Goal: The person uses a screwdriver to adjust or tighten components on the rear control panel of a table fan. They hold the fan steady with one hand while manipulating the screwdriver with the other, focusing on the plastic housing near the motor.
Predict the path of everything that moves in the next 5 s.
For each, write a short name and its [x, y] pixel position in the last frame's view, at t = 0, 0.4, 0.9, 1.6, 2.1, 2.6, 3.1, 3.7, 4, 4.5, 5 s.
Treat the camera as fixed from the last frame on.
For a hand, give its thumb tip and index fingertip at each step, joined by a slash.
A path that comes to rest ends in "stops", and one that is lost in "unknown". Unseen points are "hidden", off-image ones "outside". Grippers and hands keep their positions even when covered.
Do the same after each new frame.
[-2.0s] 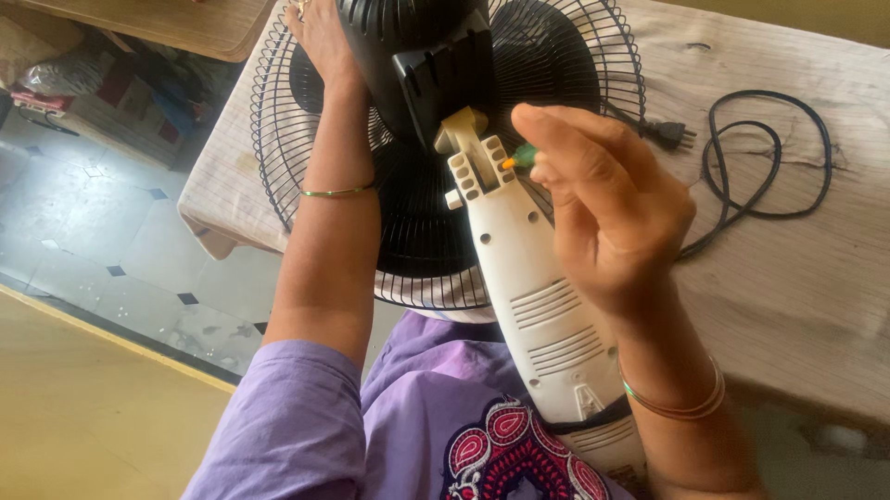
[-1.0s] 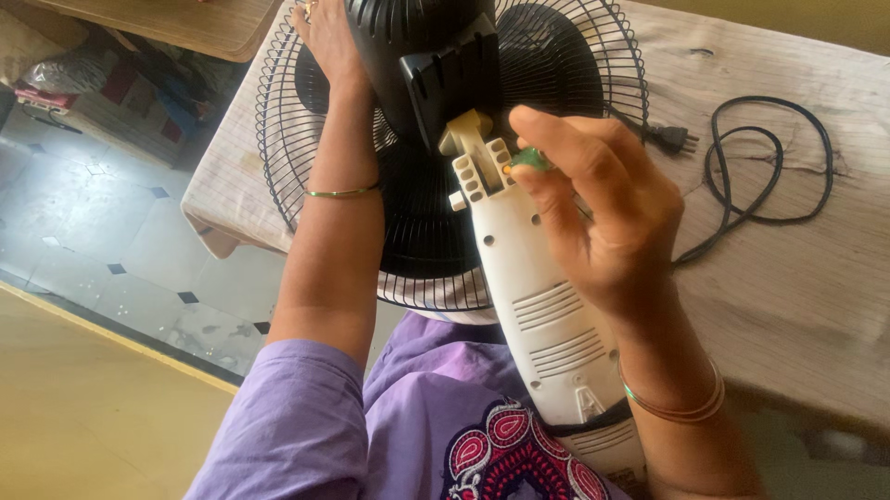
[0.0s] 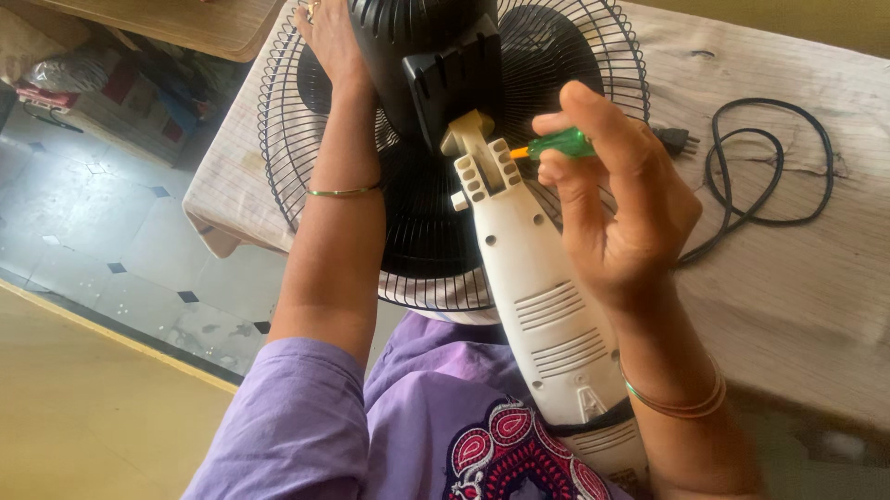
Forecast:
green-handled screwdriver: [548, 146] [532, 147] [541, 148] [493, 178] [485, 181] [485, 183] [510, 173] [520, 168] stops
right hand: [544, 149]/[562, 94] [532, 152]/[548, 93] [534, 155]/[550, 89] [497, 183]/[492, 143] [490, 195]/[483, 156] [479, 194]/[478, 151] [500, 180]/[518, 135] [511, 173]/[538, 124] [515, 169]/[537, 117] [517, 168]/[538, 126] [541, 174]/[545, 118]

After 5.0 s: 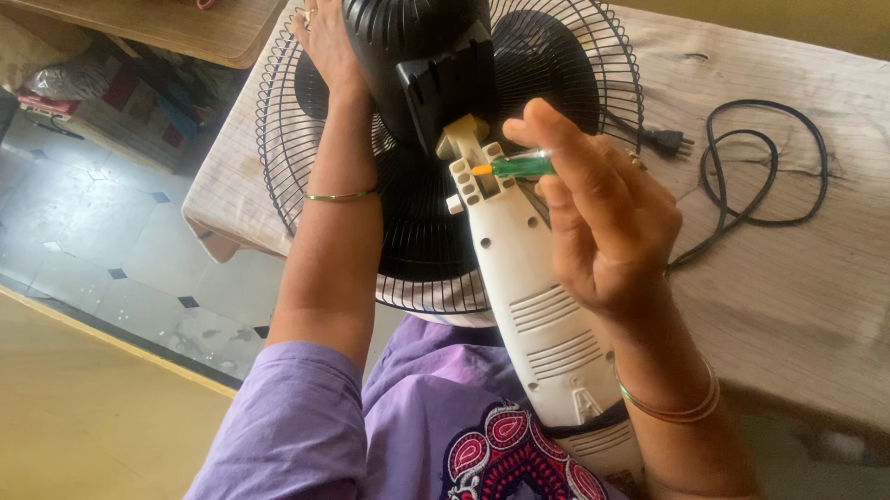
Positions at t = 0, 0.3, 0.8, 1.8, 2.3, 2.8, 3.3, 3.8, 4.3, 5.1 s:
green-handled screwdriver: [510, 167] [496, 211] [511, 187] [493, 177] [484, 175] [478, 179] [504, 172] [486, 193] [481, 207] [480, 225]
right hand: [536, 175]/[539, 120] [509, 185]/[509, 152] [534, 180]/[547, 148] [503, 164]/[501, 157] [494, 172]/[481, 143] [490, 179]/[469, 149] [499, 175]/[507, 134] [480, 202]/[485, 161] [471, 211]/[473, 180] [471, 228]/[468, 196]

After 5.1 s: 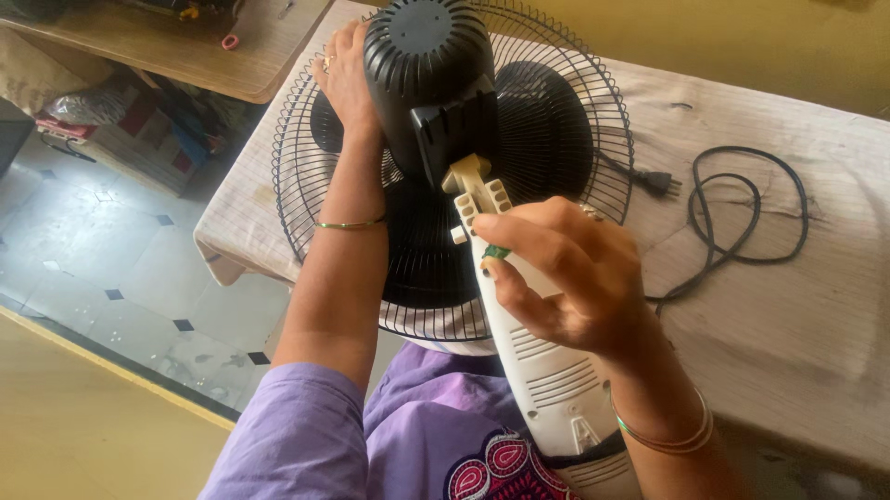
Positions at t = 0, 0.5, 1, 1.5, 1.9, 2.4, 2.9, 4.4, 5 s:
green-handled screwdriver: [495, 251] [468, 253] [463, 246] [463, 253] [469, 240] [453, 261] [467, 261] [515, 181] [523, 182]
left hand: [379, 48]/[367, 23] [366, 42]/[365, 22] [449, 251]/[453, 216] [485, 265]/[470, 239] [482, 259]/[477, 237] [493, 270]/[476, 224] [480, 274]/[476, 229] [509, 204]/[513, 148] [521, 202]/[527, 150]
right hand: [486, 253]/[488, 224] [471, 254]/[458, 224] [448, 266]/[455, 228] [470, 247]/[463, 205] [505, 322]/[524, 204] [487, 333]/[522, 221] [487, 328]/[541, 228] [487, 330]/[529, 231] [486, 328]/[527, 229]

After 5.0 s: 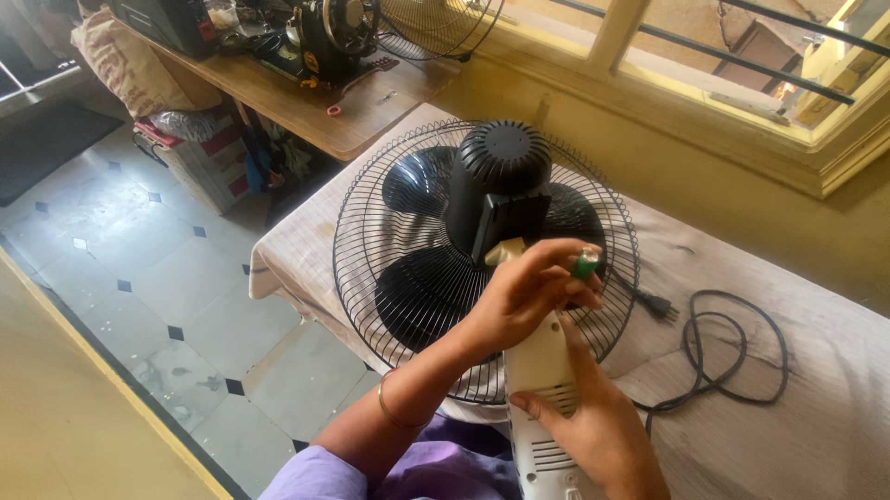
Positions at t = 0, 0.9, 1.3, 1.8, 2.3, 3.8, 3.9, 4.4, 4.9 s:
green-handled screwdriver: [581, 271] [587, 282] [586, 292] [591, 300] [579, 295] [573, 311] [570, 321] hidden hidden
left hand: [575, 286]/[591, 247] [577, 301]/[594, 262] [589, 312]/[608, 276] [594, 325]/[609, 273] [596, 325]/[615, 274] [592, 321]/[592, 291] [589, 326]/[596, 299] [605, 335]/[604, 304] [589, 340]/[609, 316]
right hand: [509, 390]/[563, 313] [509, 390]/[564, 309] [508, 392]/[570, 309] [509, 389]/[568, 311] [509, 389]/[559, 314] [510, 387]/[562, 334] [511, 387]/[558, 338] [508, 388]/[560, 357] [512, 385]/[551, 352]

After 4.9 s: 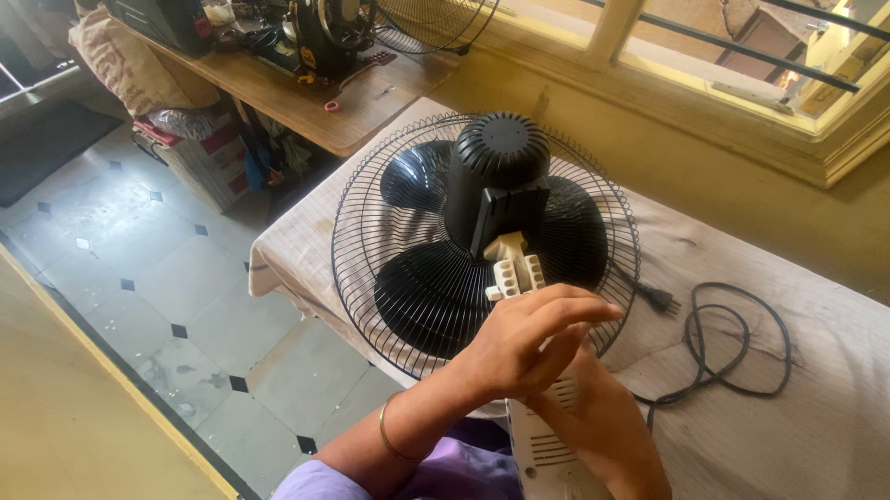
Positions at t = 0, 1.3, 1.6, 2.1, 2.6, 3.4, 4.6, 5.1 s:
green-handled screwdriver: hidden [581, 336] [582, 335] [583, 334] [583, 332] [587, 338] [580, 313] [580, 322]
left hand: [588, 332]/[608, 308] [612, 339]/[606, 319] [595, 347]/[612, 330] [602, 349]/[608, 327] [586, 342]/[602, 318] [602, 350]/[608, 324] [581, 322]/[603, 267] [592, 337]/[602, 274]

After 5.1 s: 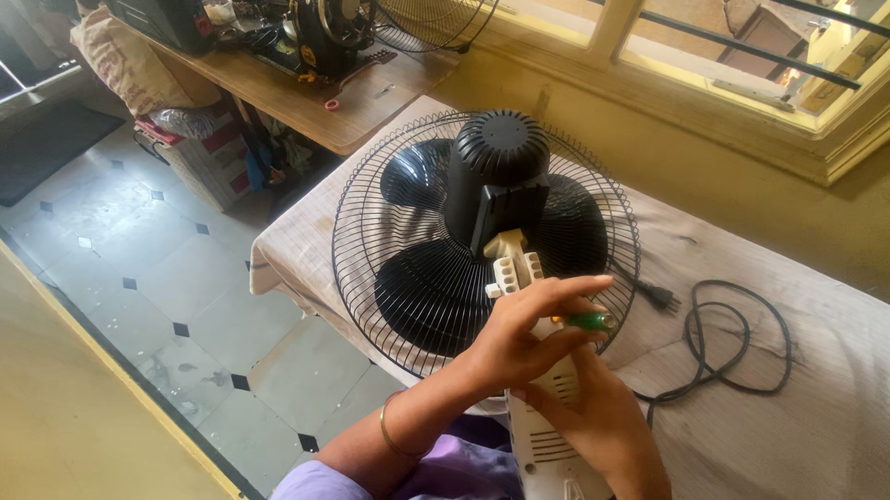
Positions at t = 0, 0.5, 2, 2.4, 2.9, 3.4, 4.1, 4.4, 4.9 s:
left hand: [593, 337]/[603, 273] [577, 327]/[606, 280] [585, 322]/[584, 298] [582, 324]/[587, 282] [574, 325]/[573, 294] [584, 326]/[566, 300] [585, 324]/[591, 285] [585, 325]/[581, 285] [576, 320]/[577, 286]

